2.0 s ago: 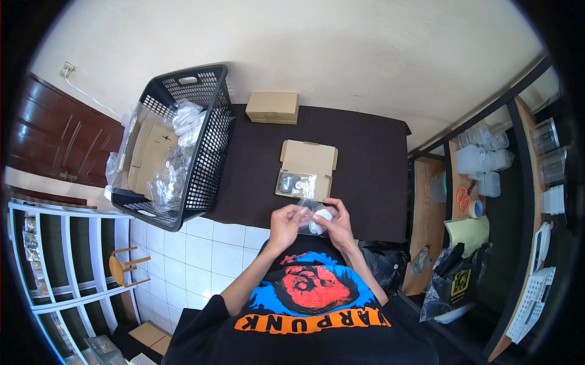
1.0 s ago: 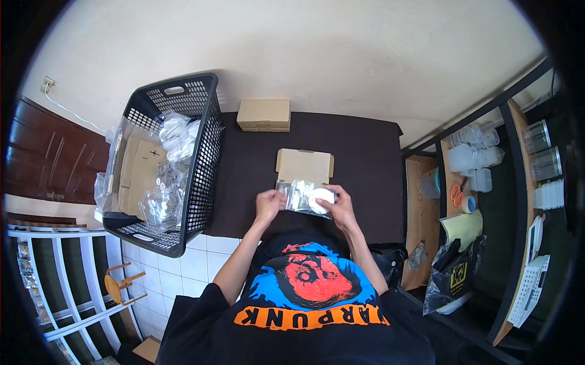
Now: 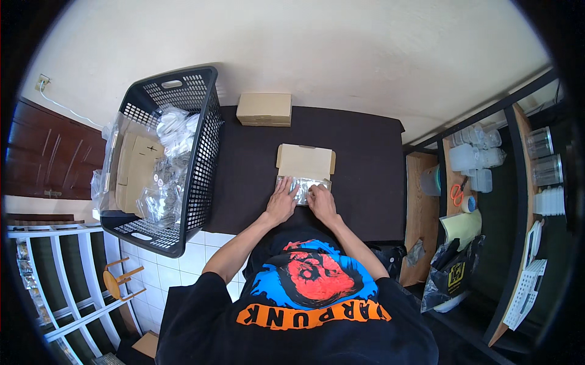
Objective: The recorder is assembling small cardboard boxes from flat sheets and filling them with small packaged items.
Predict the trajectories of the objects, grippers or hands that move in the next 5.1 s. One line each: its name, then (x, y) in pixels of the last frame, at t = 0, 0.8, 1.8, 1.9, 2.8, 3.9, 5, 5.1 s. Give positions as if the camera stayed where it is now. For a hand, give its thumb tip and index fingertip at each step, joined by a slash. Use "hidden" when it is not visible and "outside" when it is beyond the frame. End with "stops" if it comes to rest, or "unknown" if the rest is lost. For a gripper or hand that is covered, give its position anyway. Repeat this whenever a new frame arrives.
clear bag of white discs: (305, 190) (309, 188) (303, 206) (303, 206) (303, 206) hidden hidden hidden
small cardboard box: (304, 177) (304, 177) (301, 187) (301, 190) (301, 210) (301, 212) (303, 198) (303, 196)
left hand: (296, 199)/(297, 184) (306, 186)/(293, 161) (276, 173)/(274, 164) (275, 178)/(273, 168) (274, 209)/(275, 198) (275, 218)/(272, 213) (299, 204)/(288, 195) (301, 206)/(289, 196)
right hand: (310, 196)/(310, 189) (321, 175)/(324, 172) (324, 177)/(330, 170) (323, 181)/(328, 173) (327, 206)/(327, 197) (328, 220)/(322, 198) (314, 215)/(316, 203) (319, 200)/(322, 191)

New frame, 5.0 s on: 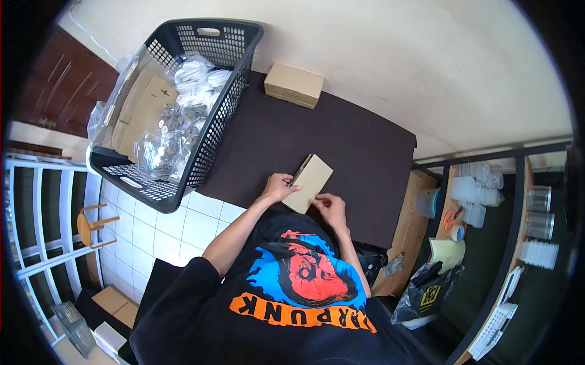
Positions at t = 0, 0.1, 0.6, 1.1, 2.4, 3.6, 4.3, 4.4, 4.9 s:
small cardboard box: (308, 183) (310, 182) (309, 186) (313, 198) (313, 201) (310, 202) stops
left hand: (300, 189)/(290, 178) (302, 191)/(292, 178) (296, 195)/(289, 185) (300, 196)/(304, 181) (310, 207)/(311, 189) (306, 211)/(307, 189) (308, 205)/(308, 191) (308, 204)/(308, 191) (303, 197)/(303, 187)
right hand: (313, 203)/(318, 192) (322, 190)/(327, 182) (317, 179)/(315, 160) (324, 199)/(332, 193) (319, 199)/(323, 193) (316, 200)/(320, 194) (316, 200)/(321, 194) (316, 200)/(321, 193) (317, 199)/(322, 189)

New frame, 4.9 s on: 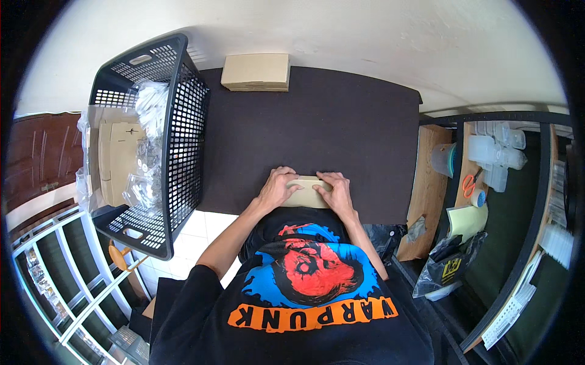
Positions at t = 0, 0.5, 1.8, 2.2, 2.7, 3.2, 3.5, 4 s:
small cardboard box: (306, 192) (305, 193) (306, 193) (307, 193) (307, 192) (307, 193) (308, 186) (309, 177)
left hand: (300, 189)/(298, 177) (299, 187)/(298, 177) (302, 182)/(303, 177) (303, 183)/(304, 179) (303, 178)/(303, 174) (296, 181)/(290, 170) (297, 169)/(288, 149) (283, 150)/(284, 131)
right hand: (316, 187)/(319, 176) (318, 188)/(318, 177) (318, 187)/(319, 178) (319, 186)/(319, 179) (318, 181)/(319, 176) (319, 183)/(326, 178) (318, 173)/(328, 175) (341, 156)/(334, 161)

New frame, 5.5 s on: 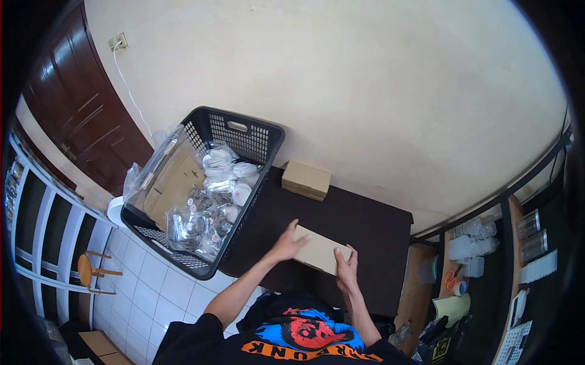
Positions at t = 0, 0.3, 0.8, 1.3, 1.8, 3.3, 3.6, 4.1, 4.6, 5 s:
small cardboard box: (319, 250) (316, 224) (306, 175) stops
left hand: (305, 233)/(296, 221) (290, 208)/(295, 212) (290, 167)/(279, 164) (292, 181)/(286, 166) (292, 185)/(289, 169) (288, 185)/(283, 170) (289, 185)/(287, 174) (288, 183)/(289, 167) (291, 182)/(291, 171) (297, 207)/(291, 181)
right hand: (336, 248)/(343, 244) (333, 225)/(348, 222) (317, 193)/(322, 176) (320, 194)/(329, 178) (325, 195)/(331, 183) (322, 193)/(329, 182) (324, 192)/(331, 183) (322, 192)/(322, 182) (322, 193)/(323, 182) (323, 214)/(330, 197)

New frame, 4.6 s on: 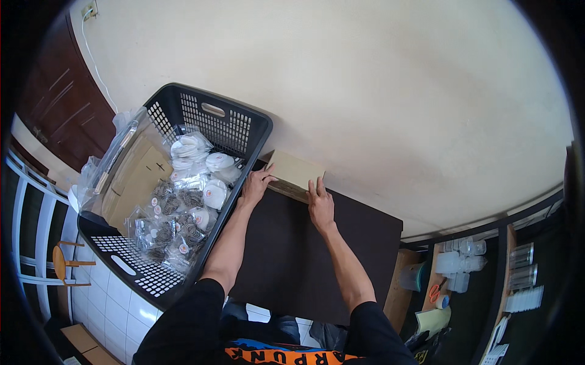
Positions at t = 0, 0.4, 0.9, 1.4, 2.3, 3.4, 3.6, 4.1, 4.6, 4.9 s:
flat die-cut cardboard sheet: (139, 181) (139, 181) (139, 181) (139, 181) (145, 176) (217, 200) (302, 242) (308, 267) (298, 270) (291, 271)
left hand: (274, 178)/(275, 165) (279, 209)/(274, 180) (242, 322)/(248, 301) (137, 204)/(126, 188) (135, 188)/(132, 185) (149, 140)/(154, 127) (284, 180)/(279, 171) (326, 256)/(333, 231) (314, 291)/(320, 256) (305, 296)/(319, 256)
right hand: (309, 194)/(311, 181) (309, 220)/(319, 202) (306, 295)/(306, 287) (297, 278)/(297, 272) (284, 273)/(284, 268) (353, 258)/(363, 238) (374, 282)/(379, 262) (344, 292)/(340, 290) (324, 289)/(321, 288) (316, 287)/(320, 289)

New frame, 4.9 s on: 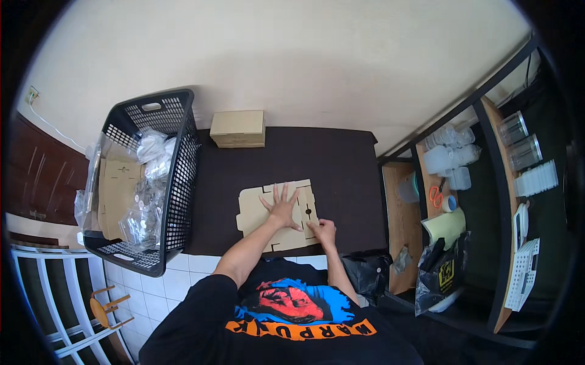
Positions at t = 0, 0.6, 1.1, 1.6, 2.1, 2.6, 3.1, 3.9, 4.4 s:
right hand: (308, 225)/(314, 226) (307, 208)/(314, 207) (303, 207)/(307, 201) (306, 204)/(307, 201) (311, 198)/(312, 201) (310, 200)/(312, 198) (311, 200)/(312, 197) (309, 195)/(318, 189) (308, 194)/(318, 191)

